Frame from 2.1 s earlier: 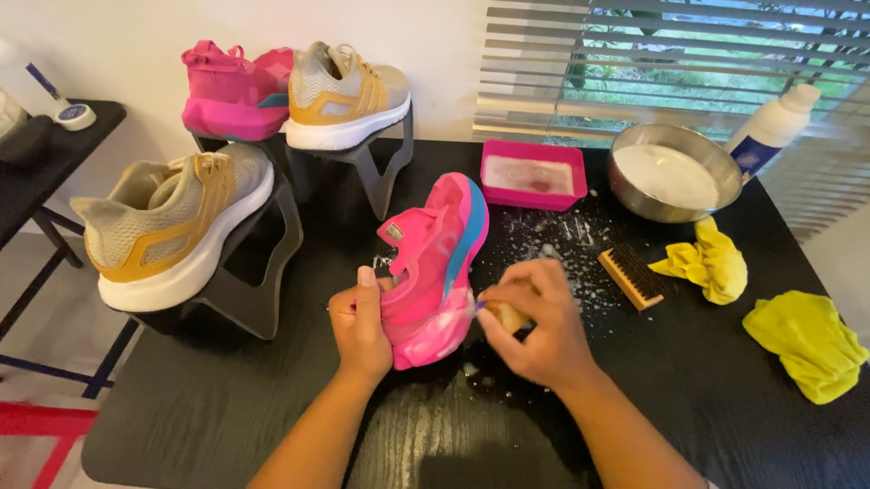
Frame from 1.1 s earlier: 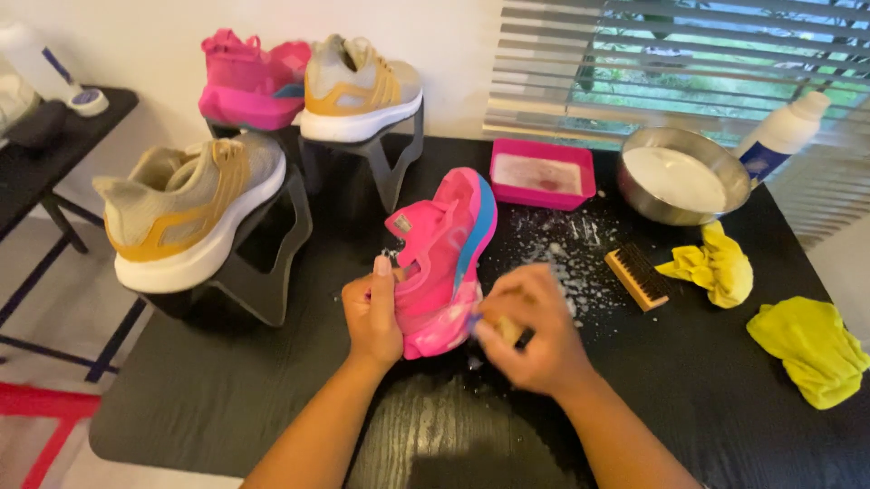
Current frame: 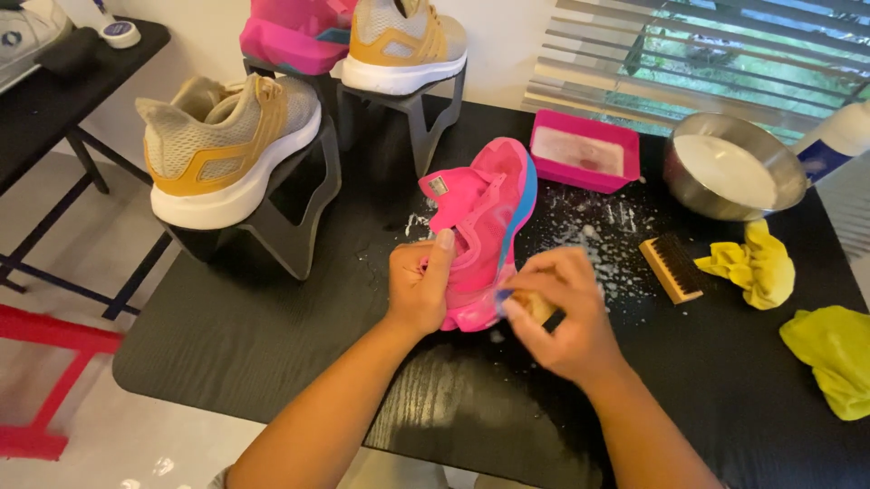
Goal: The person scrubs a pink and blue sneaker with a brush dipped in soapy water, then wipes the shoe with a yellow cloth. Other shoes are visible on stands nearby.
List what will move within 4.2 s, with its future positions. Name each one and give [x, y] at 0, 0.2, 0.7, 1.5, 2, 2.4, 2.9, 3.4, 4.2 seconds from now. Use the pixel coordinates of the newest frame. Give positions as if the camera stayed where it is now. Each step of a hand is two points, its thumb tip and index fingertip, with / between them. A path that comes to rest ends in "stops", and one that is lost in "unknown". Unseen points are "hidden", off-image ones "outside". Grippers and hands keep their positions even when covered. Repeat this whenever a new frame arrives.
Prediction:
pink and blue sneaker: [481, 234] [484, 233] [485, 234] [487, 234] [491, 236] [494, 237] [498, 238] [485, 239] [484, 236]
wooden brush with blue bristles: [527, 304] [532, 316] [533, 305] [544, 284] [534, 310] [522, 322] [510, 347] [559, 283] [571, 276]
left hand: [444, 236]/[434, 290] [444, 236]/[436, 290] [447, 238]/[439, 292] [452, 239]/[437, 292] [461, 247]/[446, 295] [466, 248]/[433, 288] [468, 248]/[435, 287] [453, 244]/[438, 293] [444, 240]/[434, 291]
right hand: [506, 305]/[509, 287] [510, 320]/[508, 299] [507, 304]/[507, 287] [518, 283]/[524, 269] [509, 308]/[512, 293] [501, 322]/[494, 302] [486, 352]/[483, 331] [530, 275]/[541, 272] [545, 272]/[548, 260]

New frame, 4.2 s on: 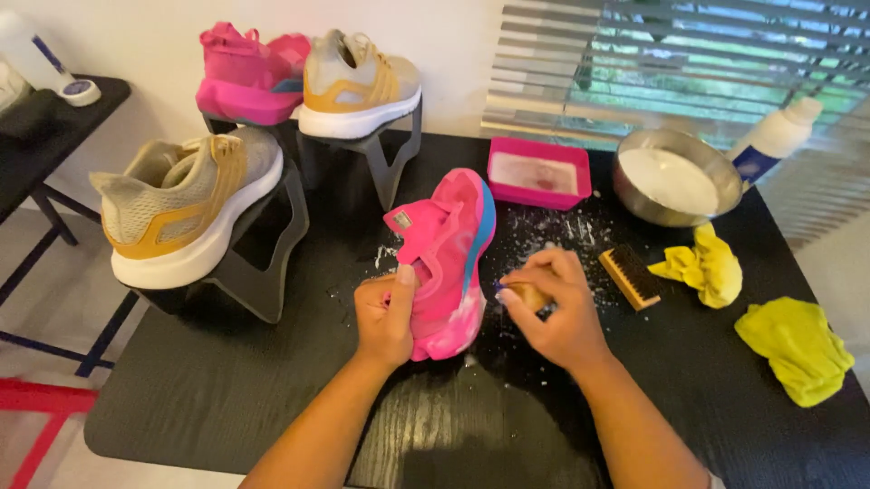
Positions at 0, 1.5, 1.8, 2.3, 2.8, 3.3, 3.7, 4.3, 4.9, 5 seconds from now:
pink and blue sneaker: [444, 265] [436, 274] [435, 276] [440, 269] [450, 286] [446, 265] [443, 282] [450, 286] stops
wooden brush with blue bristles: [527, 296] [708, 353] [717, 371] stops
crumpled yellow cloth: [703, 266] [703, 266] [703, 266] [718, 261] [503, 295] [436, 369] [535, 330] [507, 296] [507, 289] [506, 297]
left hand: [407, 272]/[402, 322] [379, 280]/[397, 284] [380, 287]/[389, 321] [384, 280]/[405, 290] [374, 281]/[399, 326] [371, 276]/[382, 331] [348, 275]/[389, 331] [356, 282]/[386, 340] [363, 290]/[392, 343] [363, 286]/[393, 345]
right hand: [504, 294]/[506, 282] [689, 365]/[721, 351] [703, 379]/[722, 317] [721, 271]/[727, 249] [530, 307]/[504, 257] [453, 396]/[431, 363] [571, 315]/[556, 275] [510, 335]/[520, 283] [501, 309]/[501, 281] [497, 321]/[499, 293]

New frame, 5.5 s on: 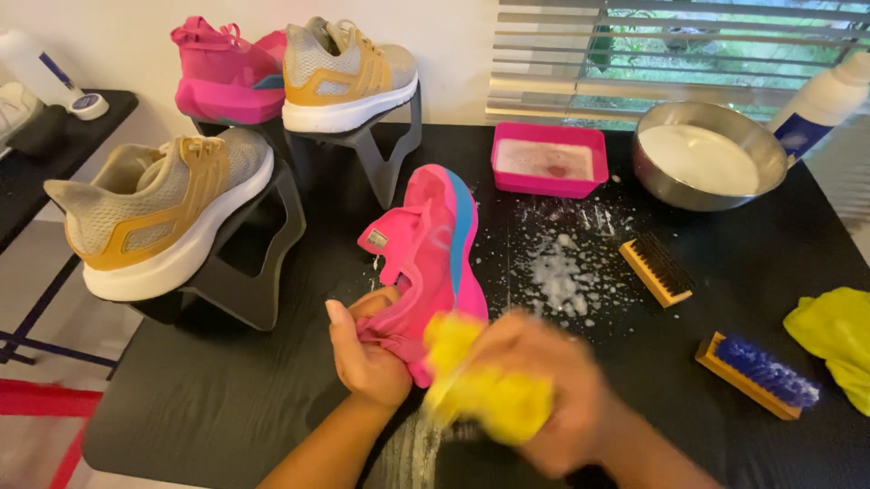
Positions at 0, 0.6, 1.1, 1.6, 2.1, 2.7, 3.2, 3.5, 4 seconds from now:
pink and blue sneaker: [428, 269] [431, 274] [440, 284] [434, 274] [440, 282] [427, 270] [421, 279] stops
crumpled yellow cloth: [483, 382] [465, 365] [509, 290] [469, 351] [555, 275] [460, 383] [499, 334] [457, 408] [476, 387]
left hand: [333, 306]/[395, 336] [367, 311]/[397, 358] [369, 312]/[398, 360] [372, 315]/[395, 363] [390, 328]/[395, 355] [372, 309]/[386, 355] [362, 308]/[382, 352] [369, 304]/[376, 350] [387, 310]/[394, 352]
right hand: [489, 420]/[476, 378] [494, 382]/[457, 366] [501, 306]/[502, 283] [467, 374]/[459, 361] [558, 293]/[569, 242] [462, 403]/[454, 360] [487, 347]/[481, 304] [456, 430]/[441, 407] [471, 388]/[452, 372]

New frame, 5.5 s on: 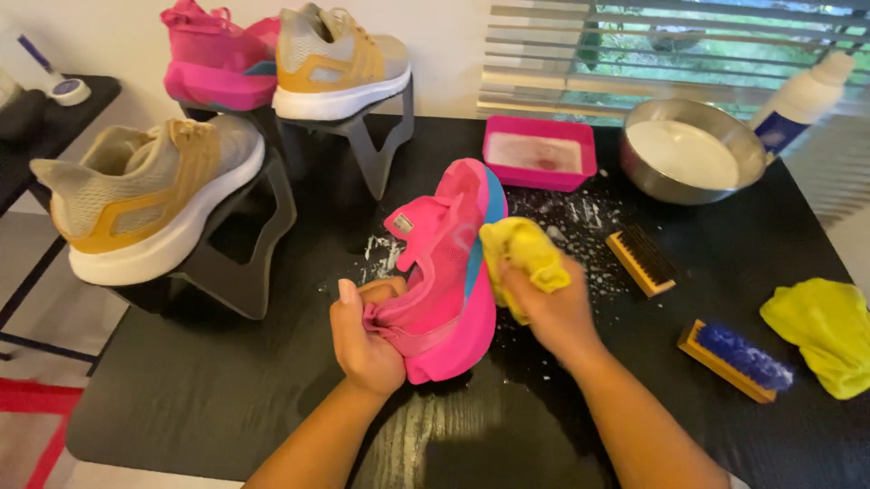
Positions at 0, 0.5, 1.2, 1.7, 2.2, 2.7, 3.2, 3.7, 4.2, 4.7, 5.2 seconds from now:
pink and blue sneaker: [440, 274] [405, 265] [459, 305] [477, 286] [559, 272] [560, 254] [542, 270] [503, 308] [481, 314] [473, 310] [470, 322]
crumpled yellow cloth: [522, 261] [418, 450] [735, 262] [735, 262] [735, 262] [735, 262] [735, 262] [735, 262] [735, 262] [727, 262] [568, 240]
left hand: [345, 289]/[394, 332] [313, 275]/[343, 319] [291, 260]/[336, 322] [444, 244]/[434, 303] [588, 222]/[551, 253] [389, 188]/[420, 183] [424, 239]/[491, 241] [475, 357]/[506, 230] [486, 324]/[487, 246] [471, 306]/[477, 240] [482, 285]/[488, 232]
right hand: [503, 273]/[512, 263] [422, 456]/[395, 442] [706, 234]/[824, 189] [495, 380]/[545, 250] [519, 343]/[570, 271] [598, 309]/[596, 262] [634, 265]/[577, 234] [587, 280]/[527, 281] [638, 236]/[640, 201] [727, 294]/[741, 257] [576, 264]/[586, 225]

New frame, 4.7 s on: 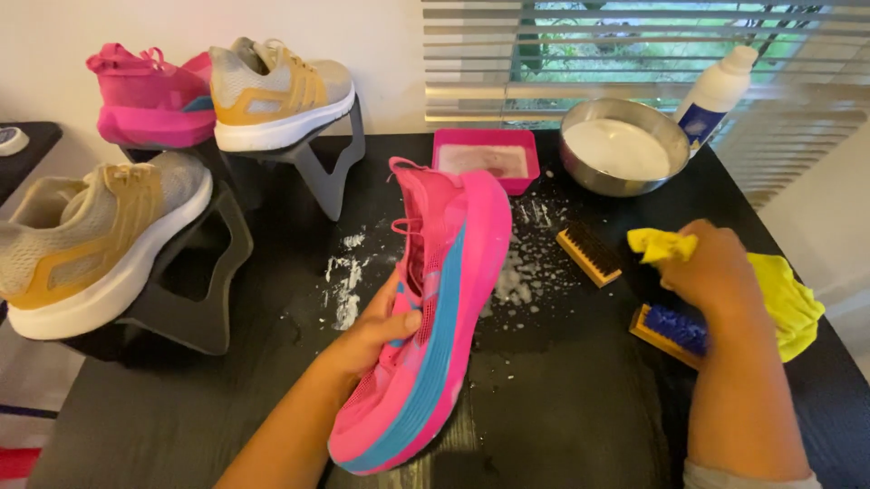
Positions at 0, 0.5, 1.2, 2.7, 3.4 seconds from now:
pink and blue sneaker: [428, 319] [425, 331] [393, 275] [438, 324] [441, 314]
crumpled yellow cloth: [665, 246] [503, 243] [355, 471] [685, 203] [685, 203]
left hand: [422, 316]/[429, 250] [430, 294]/[436, 242] [375, 247]/[372, 222] [423, 325]/[440, 288] [418, 309]/[443, 259]
right hand: [668, 276]/[677, 240] [515, 265]/[519, 228] [389, 475]/[376, 440] [549, 325]/[555, 270] [521, 351]/[506, 327]

